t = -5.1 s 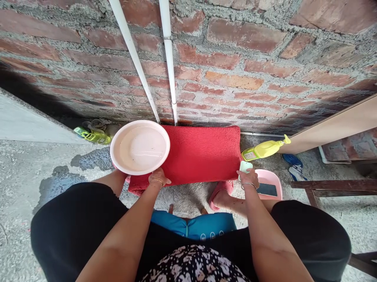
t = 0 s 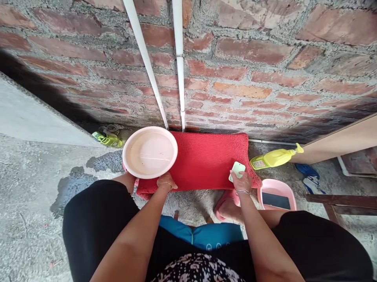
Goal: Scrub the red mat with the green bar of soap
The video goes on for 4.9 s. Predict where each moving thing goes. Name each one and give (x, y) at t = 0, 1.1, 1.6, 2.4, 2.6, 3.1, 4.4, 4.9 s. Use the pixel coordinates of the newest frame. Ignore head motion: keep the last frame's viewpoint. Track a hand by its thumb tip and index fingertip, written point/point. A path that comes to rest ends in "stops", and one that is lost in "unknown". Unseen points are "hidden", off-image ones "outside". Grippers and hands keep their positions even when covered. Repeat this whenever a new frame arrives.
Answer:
green bar of soap: (237, 170) (220, 163) (222, 159) (244, 161) (227, 155) (201, 145) (248, 149) (196, 175)
right hand: (232, 171)/(240, 173) (217, 171)/(222, 164) (215, 164)/(222, 160) (234, 164)/(242, 162) (221, 161)/(227, 157) (201, 155)/(203, 148) (240, 153)/(247, 152) (198, 183)/(200, 175)

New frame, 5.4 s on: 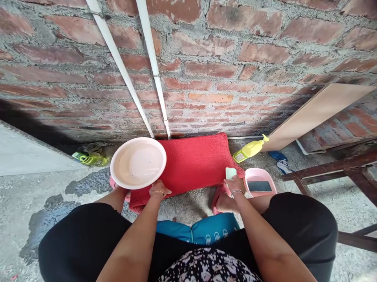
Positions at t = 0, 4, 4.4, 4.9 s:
green bar of soap: hidden hidden (202, 168) (236, 171)
left hand: (170, 193)/(160, 183) (169, 187)/(169, 186) stops

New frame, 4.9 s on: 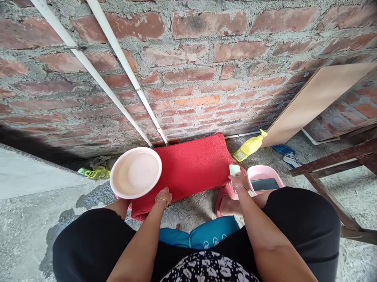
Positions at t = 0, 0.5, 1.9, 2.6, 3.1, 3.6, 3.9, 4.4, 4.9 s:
green bar of soap: (235, 171) (198, 178) (218, 166) (215, 163) (182, 167) (202, 156) (207, 157) (184, 153) (177, 157)
left hand: (167, 195)/(168, 193) (168, 193)/(159, 194) (173, 197)/(161, 193) stops
right hand: (229, 176)/(234, 175) (202, 186)/(202, 179) (213, 171)/(218, 169) (211, 169)/(216, 166) (183, 174)/(185, 168) (199, 163)/(204, 159) (203, 164)/(208, 159) (181, 161)/(184, 156) (174, 165)/(177, 159)

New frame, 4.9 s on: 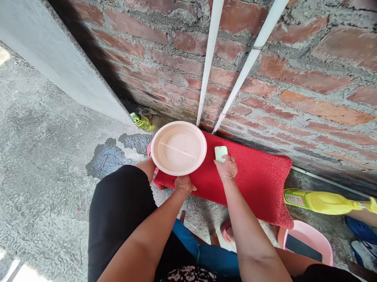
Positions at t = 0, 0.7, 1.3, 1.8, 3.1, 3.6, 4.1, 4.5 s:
green bar of soap: (221, 154) (233, 160) (209, 154) (238, 170) (217, 153) (250, 167) (227, 152) (244, 154)
right hand: (214, 160)/(220, 156) (225, 164)/(233, 163) (201, 160)/(207, 158) (229, 171)/(236, 172) (213, 162)/(219, 158) (243, 172)/(250, 170) (222, 160)/(227, 156) (238, 161)/(244, 158)

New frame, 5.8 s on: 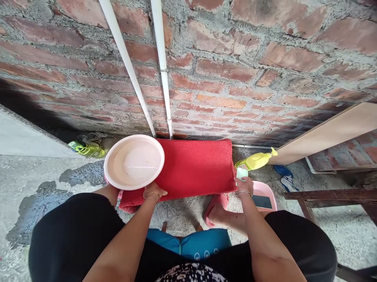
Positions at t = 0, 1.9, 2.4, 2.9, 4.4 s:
green bar of soap: (242, 175) hidden (184, 189) (232, 189) (188, 189)

